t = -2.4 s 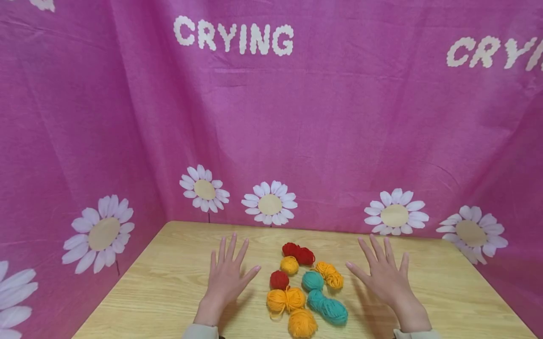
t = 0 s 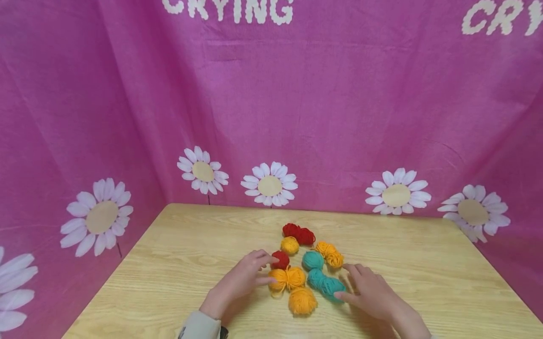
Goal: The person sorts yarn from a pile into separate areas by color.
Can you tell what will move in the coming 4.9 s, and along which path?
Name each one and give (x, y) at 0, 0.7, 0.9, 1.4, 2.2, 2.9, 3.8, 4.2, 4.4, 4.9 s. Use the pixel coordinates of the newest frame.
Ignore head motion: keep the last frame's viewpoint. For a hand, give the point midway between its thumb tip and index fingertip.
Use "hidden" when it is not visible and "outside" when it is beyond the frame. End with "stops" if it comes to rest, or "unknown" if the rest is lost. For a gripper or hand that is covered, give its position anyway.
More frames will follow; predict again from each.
long teal yarn skein: (327, 285) (327, 285) (327, 285) (326, 285) (327, 285) (328, 283) (328, 275) (329, 271) (330, 271) (338, 269)
left hand: (281, 267) (288, 274) stops
right hand: (338, 275) (328, 278) (326, 279) (326, 282) (328, 281) (329, 279) (332, 271) (336, 269) (337, 269) (342, 266)

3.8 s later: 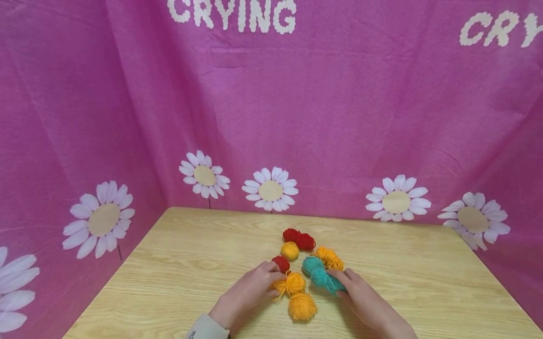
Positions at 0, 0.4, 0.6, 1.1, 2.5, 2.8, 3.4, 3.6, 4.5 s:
long teal yarn skein: (328, 281) (329, 276) (331, 276) (338, 274) (359, 267) (363, 267) (370, 267) (373, 267) (387, 271)
right hand: (332, 277) (336, 274) (337, 274) (342, 271) (361, 264) (365, 264) (372, 264) (374, 265) (387, 267)

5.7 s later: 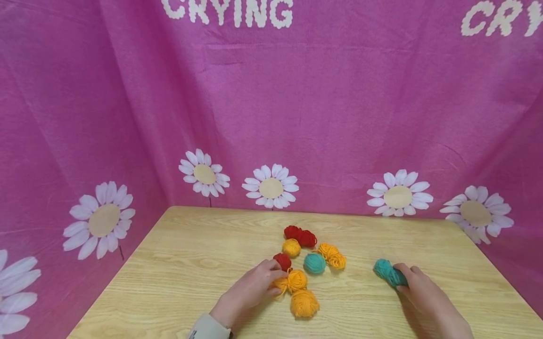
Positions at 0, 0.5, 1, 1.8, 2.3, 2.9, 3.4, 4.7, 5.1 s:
smooth bow-shaped yellow yarn skein: (288, 282) (288, 282) (289, 281) (287, 281) (285, 283) (282, 282) (283, 278) (252, 253) (246, 250)
left hand: (289, 280) (289, 280) (289, 281) (285, 278) (283, 277) (282, 275) (281, 272) (251, 250) (245, 247)
right hand: (393, 271) (393, 272) (389, 270) (386, 266) (386, 266) (385, 264) (373, 259) (344, 254) (340, 254)

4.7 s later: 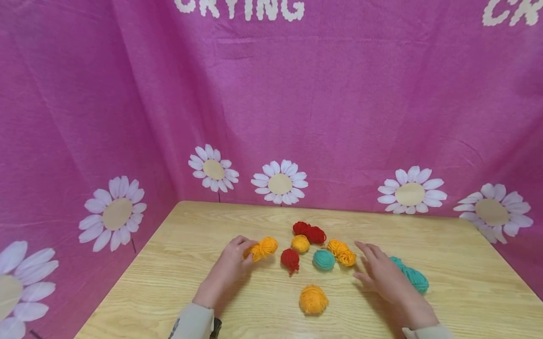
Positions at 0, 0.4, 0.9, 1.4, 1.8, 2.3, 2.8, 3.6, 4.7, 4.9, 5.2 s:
smooth bow-shaped yellow yarn skein: (261, 249) (255, 245) (250, 244) stops
left hand: (260, 246) (254, 243) (250, 241) stops
right hand: (353, 252) (350, 252) (346, 251) (343, 250) (340, 250) (339, 250) (338, 251) (339, 255) (352, 253) (353, 253) (356, 251)

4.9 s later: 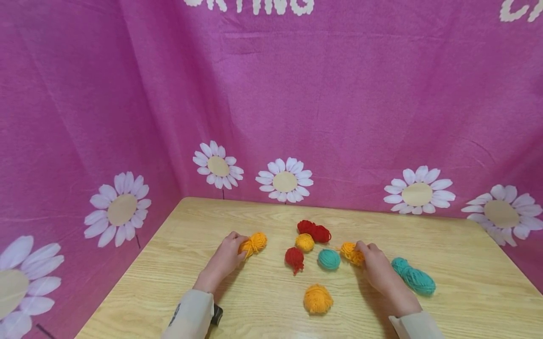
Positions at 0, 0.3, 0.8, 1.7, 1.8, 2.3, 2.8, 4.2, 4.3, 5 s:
crinkly yellow yarn skein: (353, 253) (356, 250) (357, 247) (344, 242) (342, 242) (327, 241) (303, 245) (260, 261) (258, 262) (256, 265)
left hand: (253, 242) (253, 242) (253, 242) (252, 243) (252, 242) (248, 243) (251, 245) (245, 250) (245, 250) (250, 253)
right hand: (359, 254) (362, 251) (363, 248) (350, 242) (349, 241) (335, 241) (313, 244) (272, 258) (271, 258) (268, 263)

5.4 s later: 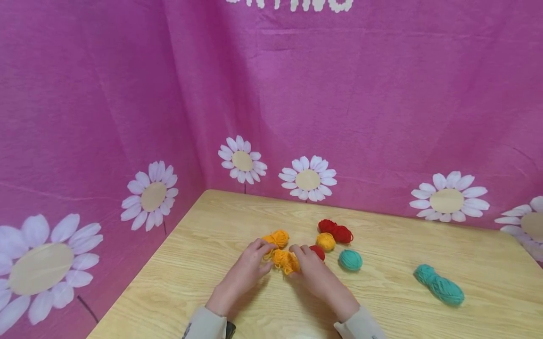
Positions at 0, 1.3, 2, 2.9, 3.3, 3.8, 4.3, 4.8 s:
left hand: (279, 250) (302, 258) (319, 266) (342, 290) (345, 297) stops
right hand: (292, 259) (328, 250) (340, 250) (344, 254) (344, 256) stops

